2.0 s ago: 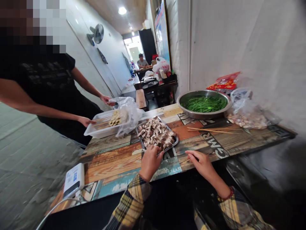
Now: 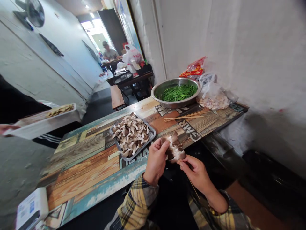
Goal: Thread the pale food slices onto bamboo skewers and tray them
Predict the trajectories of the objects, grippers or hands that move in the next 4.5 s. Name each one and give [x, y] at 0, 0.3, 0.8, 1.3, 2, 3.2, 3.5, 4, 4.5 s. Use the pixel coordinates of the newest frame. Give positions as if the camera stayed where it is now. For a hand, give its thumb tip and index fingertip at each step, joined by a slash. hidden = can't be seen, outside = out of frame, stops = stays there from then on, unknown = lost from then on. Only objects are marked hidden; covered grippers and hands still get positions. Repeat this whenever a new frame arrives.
bamboo skewer with mushroom slices: [175, 149] [170, 154] [164, 133] [146, 131] [150, 114] [153, 117] [113, 139] [115, 136] [114, 136]
metal tray of mushroom slices: [132, 135] [132, 135] [132, 135] [126, 140] [127, 134] [131, 135] [132, 135] [129, 136] [127, 135]
left hand: [170, 141]/[169, 145] [163, 148]/[165, 145] [104, 149]/[108, 146] [116, 143]/[114, 140] [129, 145]/[130, 142] [111, 136]/[111, 132] [112, 148]/[114, 145] [113, 147]/[112, 145] [109, 148]/[112, 149]
right hand: [179, 163]/[177, 167] [175, 163]/[173, 168] [165, 146]/[166, 146] [147, 139]/[150, 140] [150, 122]/[152, 123] [153, 123]/[156, 125] [112, 141]/[116, 144] [123, 143]/[123, 142] [157, 130]/[153, 127]

